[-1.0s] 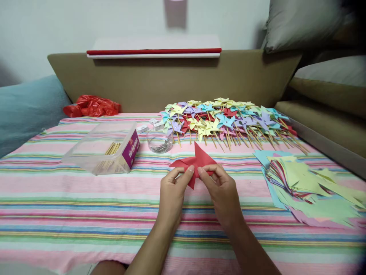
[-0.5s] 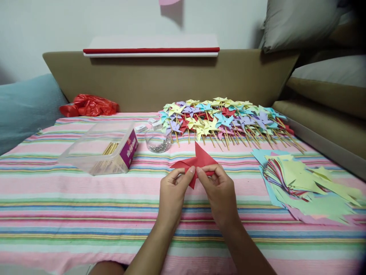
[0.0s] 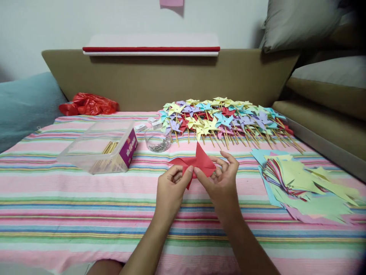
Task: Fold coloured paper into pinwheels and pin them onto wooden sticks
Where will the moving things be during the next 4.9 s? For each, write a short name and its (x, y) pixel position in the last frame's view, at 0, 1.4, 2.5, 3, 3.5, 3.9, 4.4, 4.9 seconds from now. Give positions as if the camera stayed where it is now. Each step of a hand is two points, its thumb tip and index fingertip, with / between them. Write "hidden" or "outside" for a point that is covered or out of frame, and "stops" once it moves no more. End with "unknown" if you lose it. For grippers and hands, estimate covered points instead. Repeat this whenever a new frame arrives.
left hand: (195, 168)/(188, 181) (193, 166)/(193, 169) (193, 168)/(193, 167) (193, 169)/(193, 173) (191, 167)/(189, 174) (193, 169)/(193, 171) (196, 170)/(194, 173) (191, 168)/(192, 175)
right hand: (197, 168)/(217, 153) (195, 168)/(193, 167) (197, 169)/(198, 171) (195, 170)/(196, 172) (195, 170)/(197, 172) (195, 171)/(200, 172) (198, 172)/(208, 174) (195, 171)/(198, 171)

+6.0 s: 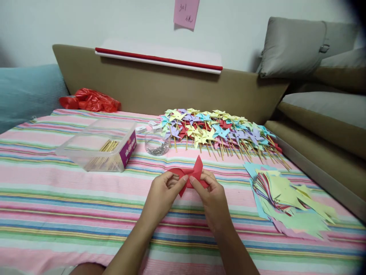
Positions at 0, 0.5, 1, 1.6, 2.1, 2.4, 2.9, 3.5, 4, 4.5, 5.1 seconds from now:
red paper pinwheel: (190, 175) (160, 174) (34, 157) (19, 166) outside outside (75, 166) (144, 165) (165, 176) (171, 183) (174, 183)
small metal pin: hidden hidden hidden hidden hidden hidden hidden hidden (184, 184) (172, 189) (175, 188)
left hand: (189, 176)/(182, 187) (157, 173)/(154, 183) (25, 157)/(43, 161) (4, 170)/(32, 170) outside outside (68, 166)/(82, 167) (143, 167)/(143, 169) (164, 180)/(163, 185) (172, 184)/(162, 196) (172, 188)/(170, 195)
right hand: (191, 177)/(190, 181) (181, 175)/(184, 168) (152, 140)/(157, 138) (153, 148)/(155, 146) (154, 150)/(156, 148) (156, 136)/(156, 133) (205, 167)/(206, 161) (193, 185)/(192, 176) (185, 189)/(183, 191) (178, 190)/(174, 190) (176, 190)/(175, 191)

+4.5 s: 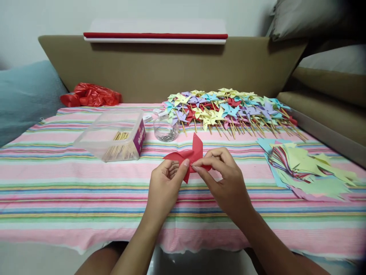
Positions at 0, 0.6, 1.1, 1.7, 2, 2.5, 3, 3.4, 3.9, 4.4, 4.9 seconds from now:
red paper pinwheel: (190, 160) (193, 160) (193, 161) (196, 161) (196, 163) (194, 164) (193, 164) (192, 166) (192, 166) (202, 154) (199, 158)
left hand: (191, 160)/(183, 173) (192, 165)/(190, 172) (191, 166)/(193, 166) (195, 167)/(195, 165) (194, 168)/(194, 163) (191, 168)/(193, 165) (190, 167)/(191, 167) (188, 166)/(191, 165) (187, 168)/(190, 166) (188, 169)/(185, 154) (188, 163)/(188, 161)
right hand: (198, 165)/(194, 166) (196, 166)/(195, 168) (197, 166)/(197, 168) (198, 164)/(207, 151) (197, 166)/(195, 165) (196, 166)/(194, 166) (195, 166)/(194, 167) (197, 164)/(196, 168) (197, 166)/(194, 168) (202, 156)/(198, 152) (201, 159)/(195, 156)

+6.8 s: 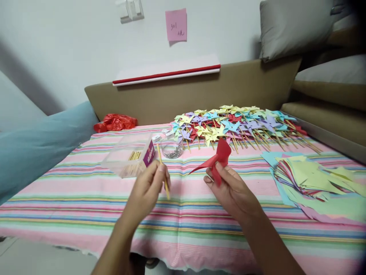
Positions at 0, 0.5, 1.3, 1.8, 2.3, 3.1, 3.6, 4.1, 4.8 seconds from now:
red paper pinwheel: (216, 160) (224, 176) (251, 160) (235, 165) (203, 198) (197, 204) (195, 208) (197, 208) (198, 212)
wooden stick: (164, 172) (183, 180) (179, 224) (176, 200) (185, 202) (183, 204) (182, 207) stops
left hand: (164, 167)/(167, 180) (182, 178)/(189, 191) (179, 211)/(198, 230) (173, 190)/(192, 194) (185, 198)/(193, 217) (181, 205)/(192, 212) (182, 210)/(190, 215) (181, 211)/(190, 211) (181, 212)/(190, 206)
right hand: (217, 162)/(215, 165) (224, 171)/(221, 171) (247, 159)/(245, 159) (233, 164)/(231, 160) (204, 191)/(203, 192) (195, 198)/(190, 198) (195, 203)/(189, 202) (194, 202)/(189, 204) (196, 207)/(189, 206)

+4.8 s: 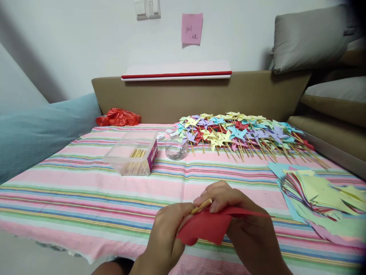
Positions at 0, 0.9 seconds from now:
red paper pinwheel: (215, 219) (211, 173)
wooden stick: (191, 213) (196, 199)
left hand: (191, 217)/(203, 212) (196, 204)/(200, 216)
right hand: (217, 214)/(211, 213) (213, 175)/(219, 171)

